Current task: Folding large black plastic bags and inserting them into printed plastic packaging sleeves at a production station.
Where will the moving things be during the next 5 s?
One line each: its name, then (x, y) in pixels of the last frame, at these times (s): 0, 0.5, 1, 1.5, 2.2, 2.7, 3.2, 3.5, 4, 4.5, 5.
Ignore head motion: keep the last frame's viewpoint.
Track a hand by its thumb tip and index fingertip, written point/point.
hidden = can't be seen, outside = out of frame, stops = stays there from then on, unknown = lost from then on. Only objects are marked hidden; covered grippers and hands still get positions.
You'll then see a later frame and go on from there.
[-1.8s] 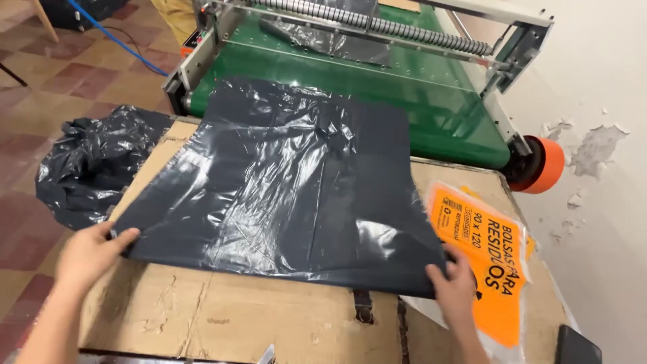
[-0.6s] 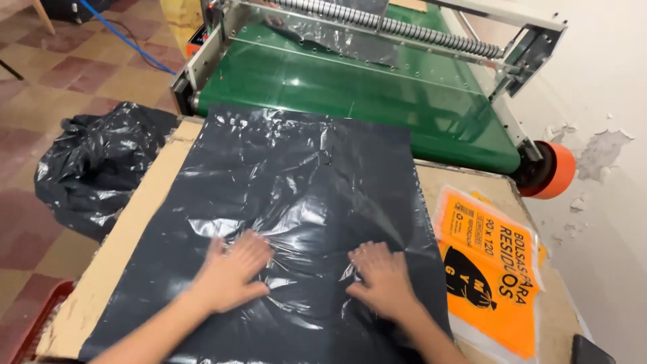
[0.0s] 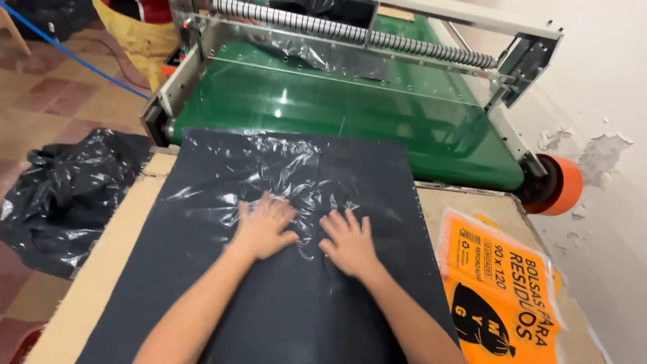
black plastic bag stack: (288, 253) (278, 232) (287, 266) (281, 299) (276, 286) (281, 277) (266, 335) (274, 328) (278, 328) (279, 362) (329, 338)
left hand: (299, 235)/(293, 212) (305, 235)/(302, 209) (252, 222)/(247, 202) (116, 242)/(136, 214) (220, 201)/(214, 188) (152, 183)/(146, 173) outside/(170, 336) (295, 317)/(286, 276) outside/(158, 363) (230, 347)/outside (279, 306)/(254, 316)
right hand: (322, 243)/(322, 220) (388, 173)/(412, 168) (421, 227)/(417, 224) (424, 274)/(413, 266) (368, 220)/(370, 206) (421, 203)/(431, 204) outside/(376, 347) (284, 302)/(294, 263) outside/(262, 324) outside outside

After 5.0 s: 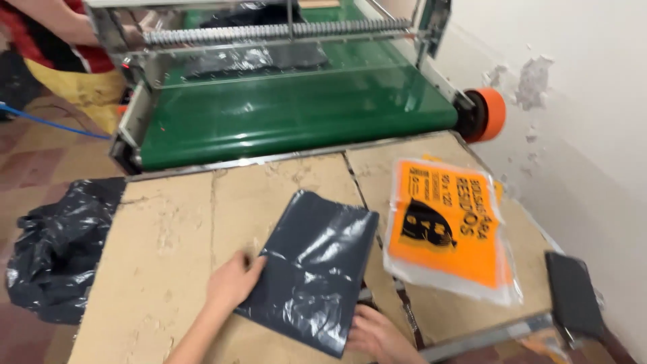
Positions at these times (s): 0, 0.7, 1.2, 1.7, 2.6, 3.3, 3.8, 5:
black plastic bag stack: (311, 271) (282, 277) (283, 293) (282, 298) (399, 319) (409, 291) (394, 190) (357, 362)
orange printed packaging sleeve: (445, 224) (445, 224) (445, 224) (445, 224) (454, 219) (479, 189) (296, 198) (262, 239)
left hand: (264, 256)/(248, 272) (293, 219)/(291, 198) (255, 245)/(233, 233) (259, 248)/(237, 236) (430, 236)/(434, 240) (450, 167)/(444, 176) (261, 262)/(265, 266) (269, 290)/(271, 292)
right hand: (352, 316)/(341, 311) (351, 251)/(352, 241) (265, 272)/(275, 234) (274, 280)/(282, 240) (456, 360)/(457, 343) (470, 344)/(474, 324) (397, 211)/(400, 206) outside

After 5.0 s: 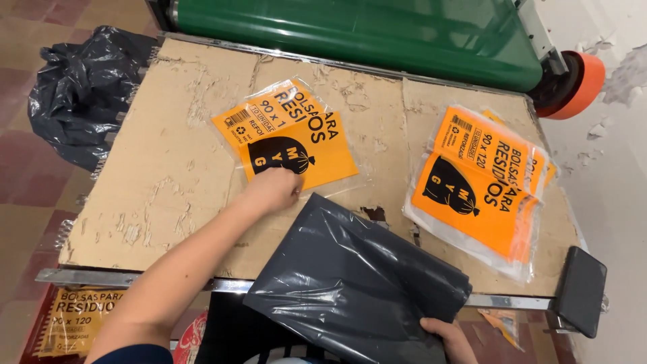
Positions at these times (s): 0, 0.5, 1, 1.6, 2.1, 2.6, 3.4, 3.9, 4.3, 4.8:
black plastic bag stack: (354, 283) (355, 274) (304, 242) (292, 236) (297, 237) (78, 267) outside outside hidden hidden
orange printed packaging sleeve: (291, 144) (290, 141) (278, 135) (279, 151) (296, 222) (85, 240) outside (36, 302) (36, 302) hidden
left hand: (288, 194)/(289, 197) (270, 201)/(273, 192) (236, 194)/(233, 189) (231, 223)/(223, 229) (212, 300)/(215, 302) (172, 349)/outside outside outside (48, 238)/(53, 234) (313, 160)/(309, 164)
right hand: (417, 313)/(403, 301) (420, 291)/(411, 294) (365, 322)/(354, 326) (347, 190)/(354, 202) (363, 274)/(365, 281) (100, 232)/(118, 255) (246, 195)/(248, 200) (307, 197)/(302, 202) (328, 198)/(331, 202) (371, 189)/(375, 189)

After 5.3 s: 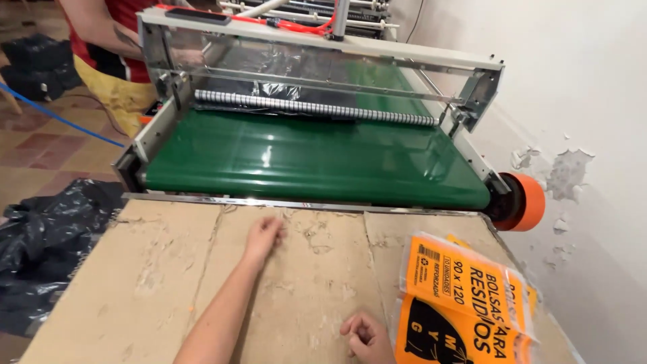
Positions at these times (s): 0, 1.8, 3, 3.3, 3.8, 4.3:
black plastic bag stack: (273, 86) outside (246, 308) (244, 363) (230, 336) (228, 283)
left hand: (280, 221)/(280, 222) outside outside outside (254, 344)/(253, 304) (267, 306)/(264, 268)
right hand: (351, 335)/(354, 335) outside outside/(461, 332) outside (277, 348)/(277, 320) (352, 224)/(376, 219)

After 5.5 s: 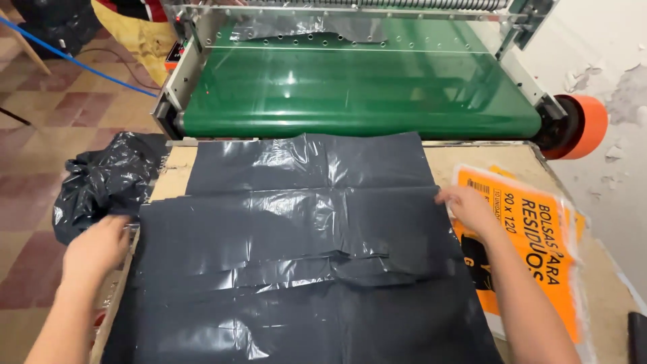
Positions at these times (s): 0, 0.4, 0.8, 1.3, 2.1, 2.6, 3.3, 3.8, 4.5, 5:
black plastic bag stack: (298, 258) (306, 232) (297, 251) (307, 266) (310, 268) (300, 279) (293, 271) (294, 276) (368, 268) (387, 288)
left hand: (135, 229)/(136, 219) (213, 180)/(186, 178) (165, 208)/(168, 199) (187, 199)/(175, 211) (200, 191)/(201, 188) (136, 292)/(149, 272) (300, 264)/(284, 232) (210, 339)/(203, 303) (283, 296)/(279, 303) (344, 264)/(321, 268)
right hand: (444, 199)/(437, 201) (403, 168)/(421, 162) (435, 189)/(438, 176) (420, 187)/(419, 190) (415, 182)/(415, 175) (470, 264)/(471, 262) (339, 246)/(349, 215) (335, 294)/(339, 260) (403, 335)/(375, 334) (464, 302)/(465, 287)

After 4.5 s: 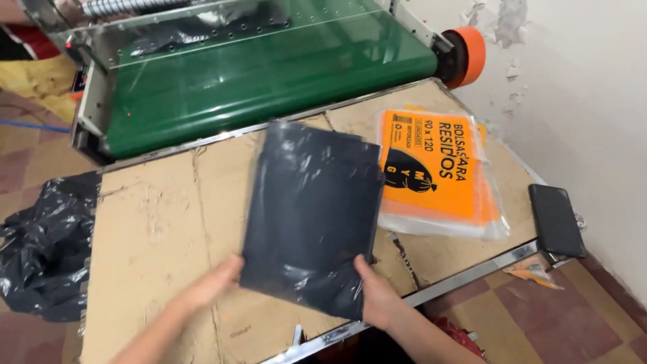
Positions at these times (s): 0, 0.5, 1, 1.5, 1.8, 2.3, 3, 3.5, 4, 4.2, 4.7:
black plastic bag stack: (313, 217) (330, 225) (319, 208) (327, 208) (347, 227) (390, 266) (445, 192) (382, 142) (398, 253) (365, 294) (351, 300)
orange printed packaging sleeve: (433, 170) (433, 170) (433, 170) (433, 170) (433, 170) (436, 165) (384, 160) (238, 218) (233, 213) stops
left hand: (246, 265)/(246, 274) (288, 218)/(273, 230) (286, 182)/(284, 188) (314, 163)/(312, 163) (379, 165)/(372, 178) (412, 191)/(408, 196) (315, 175)/(312, 184) (231, 290)/(233, 274) (251, 254)/(260, 259) (262, 249)/(255, 250) (249, 253)/(235, 258)
right hand: (355, 259)/(336, 269) (389, 212)/(393, 203) (322, 173)/(327, 147) (343, 174)/(336, 150) (396, 243)/(385, 217) (438, 290)/(419, 280) (417, 204)/(423, 199) (401, 169)/(415, 154) (451, 273)/(460, 253) (425, 295)/(436, 284) (406, 288)/(406, 281)

